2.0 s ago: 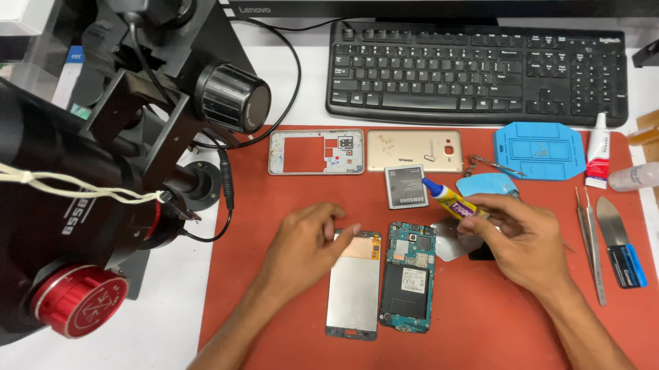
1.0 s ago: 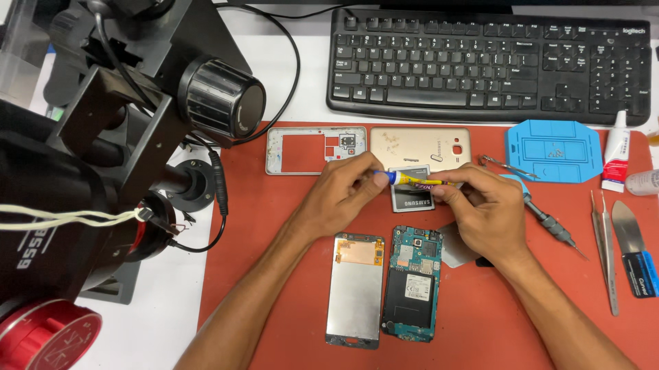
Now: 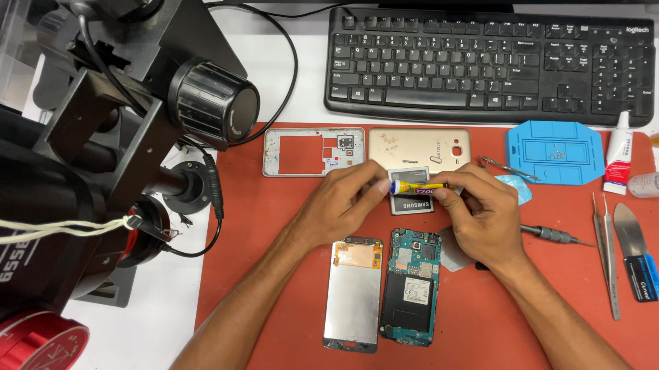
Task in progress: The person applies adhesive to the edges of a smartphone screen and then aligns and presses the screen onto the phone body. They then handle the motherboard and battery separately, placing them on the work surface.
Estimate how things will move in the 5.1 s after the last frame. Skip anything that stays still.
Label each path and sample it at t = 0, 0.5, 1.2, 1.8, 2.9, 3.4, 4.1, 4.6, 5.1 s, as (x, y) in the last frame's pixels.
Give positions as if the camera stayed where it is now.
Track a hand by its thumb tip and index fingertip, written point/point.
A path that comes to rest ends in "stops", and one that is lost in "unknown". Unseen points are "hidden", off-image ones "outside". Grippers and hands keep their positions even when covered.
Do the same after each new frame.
yellow T7000 glue tube: (420, 188) (419, 188) (426, 194) (455, 185) (421, 206) (402, 193) (374, 204) (371, 207) (369, 208)
small blue glue cap: (385, 186) (377, 184) (375, 180) (372, 176) (375, 160) (355, 149) (342, 140) stops
dark precision screwdriver: (552, 235) (552, 222) (550, 215) stops
left hand: (386, 183)/(387, 191) (383, 182)/(382, 194) (393, 186)/(382, 208) (371, 164)/(363, 197) (372, 152)/(379, 175) (346, 140)/(364, 161) (332, 129)/(352, 151) stops
right hand: (436, 185)/(431, 183) (436, 184)/(429, 182) (423, 199)/(425, 189) (461, 188)/(466, 171) (421, 207)/(414, 205) (392, 208)/(388, 200) (356, 222)/(355, 216) (353, 226)/(353, 219) (352, 226)/(353, 219)

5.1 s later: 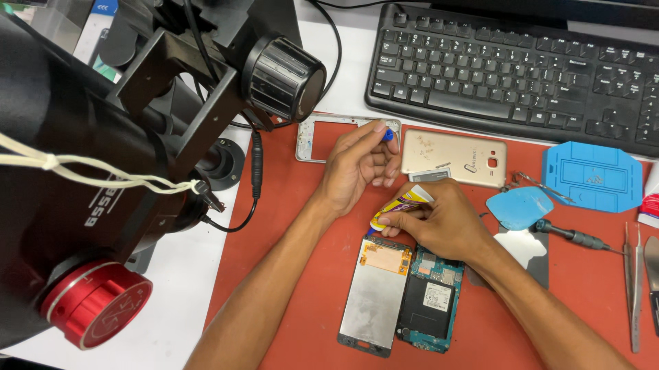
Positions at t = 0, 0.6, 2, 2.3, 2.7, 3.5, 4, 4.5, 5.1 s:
yellow T7000 glue tube: (402, 207) (411, 200) (417, 209) (419, 208) (419, 209) (426, 209) (427, 210) stops
right hand: (381, 222)/(383, 216) (390, 221)/(389, 208) (391, 228)/(390, 221) (393, 228)/(391, 220) (395, 229)/(392, 221) (402, 231)/(400, 223) (404, 233)/(403, 225) (407, 235)/(404, 228) (411, 237)/(409, 229)

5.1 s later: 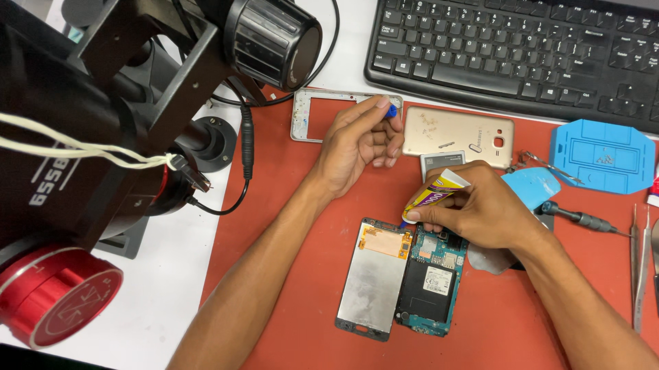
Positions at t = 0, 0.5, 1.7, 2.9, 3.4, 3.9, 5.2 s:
yellow T7000 glue tube: (436, 193) (435, 196) (434, 195) (439, 195) (441, 192) (441, 193) (472, 175)
right hand: (413, 221)/(411, 213) (410, 222)/(406, 214) (408, 220)/(414, 218) (410, 215)/(416, 217) (413, 213)/(421, 218) (414, 217)/(423, 220) (440, 197)/(434, 181)

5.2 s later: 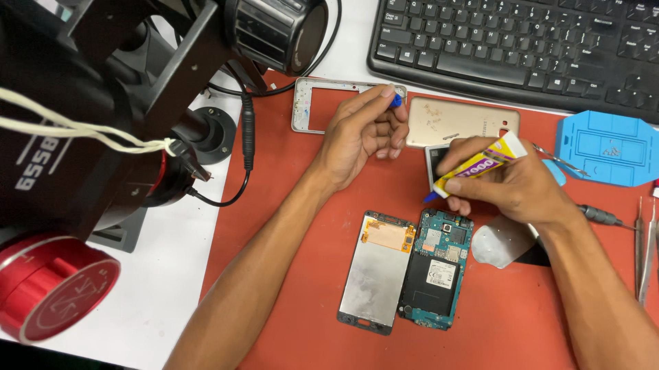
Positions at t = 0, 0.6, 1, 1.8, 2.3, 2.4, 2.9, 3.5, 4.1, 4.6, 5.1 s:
yellow T7000 glue tube: (479, 165) (475, 207) (453, 266) (431, 305) (419, 318) (408, 318) (401, 307) (439, 287) (416, 312) (409, 306) (406, 303)
small blue glue cap: (395, 101) (394, 104) (399, 106) (409, 115) (409, 113) (407, 113) (405, 110) (411, 164) (407, 169) stops
left hand: (391, 89)/(398, 119) (391, 92)/(398, 120) (394, 93)/(400, 122) (406, 103)/(409, 132) (406, 101)/(410, 130) (403, 101)/(407, 130) (402, 97)/(404, 128) (414, 168)/(413, 163) (408, 172)/(402, 165) stops
right hand: (446, 188)/(439, 172) (503, 193)/(441, 194) (454, 267)/(429, 256) (425, 312)/(415, 299) (414, 328)/(388, 286) (404, 320)/(365, 299) (371, 316)/(373, 277) (440, 292)/(403, 257) (422, 323)/(411, 309) (414, 319)/(400, 298) (414, 312)/(417, 312)

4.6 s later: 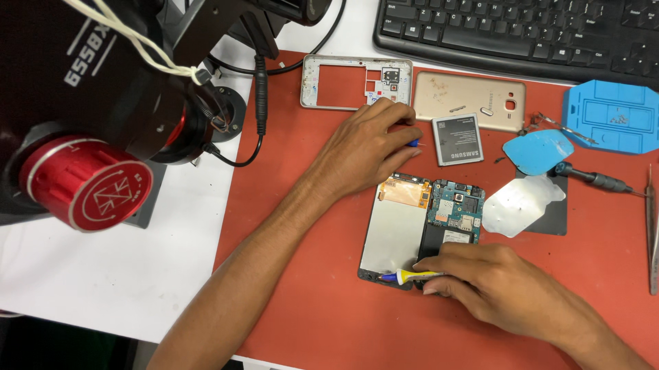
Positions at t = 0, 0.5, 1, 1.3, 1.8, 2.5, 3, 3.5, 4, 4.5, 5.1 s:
yellow T7000 glue tube: (421, 275) (417, 276) (401, 284) (398, 284) (397, 282) (390, 289) (391, 287) (396, 286) (408, 296) (408, 302) (414, 306)
right hand: (427, 287)/(412, 268) (426, 284)/(429, 284) (404, 296)/(426, 292) (404, 291)/(415, 284) (405, 289)/(418, 292) (395, 294)/(415, 305) (395, 294)/(415, 303) (399, 294)/(416, 304) (399, 301)/(409, 314) (397, 306)/(415, 321) (402, 310)/(419, 322)

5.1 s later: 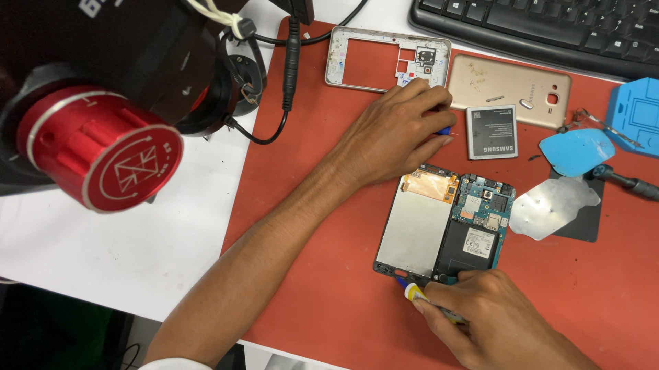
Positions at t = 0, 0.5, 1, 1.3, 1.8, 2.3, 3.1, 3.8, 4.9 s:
yellow T7000 glue tube: (431, 303) (438, 305) (445, 305) (451, 302) (454, 304) (460, 301) (482, 300) (434, 288) (483, 279)
right hand: (419, 306)/(436, 319) (424, 306)/(439, 318) (428, 305)/(459, 322) (436, 304)/(468, 321) (439, 303)/(477, 320) (444, 300)/(483, 316) (461, 298)/(503, 318) (416, 289)/(455, 309) (457, 292)/(463, 289)

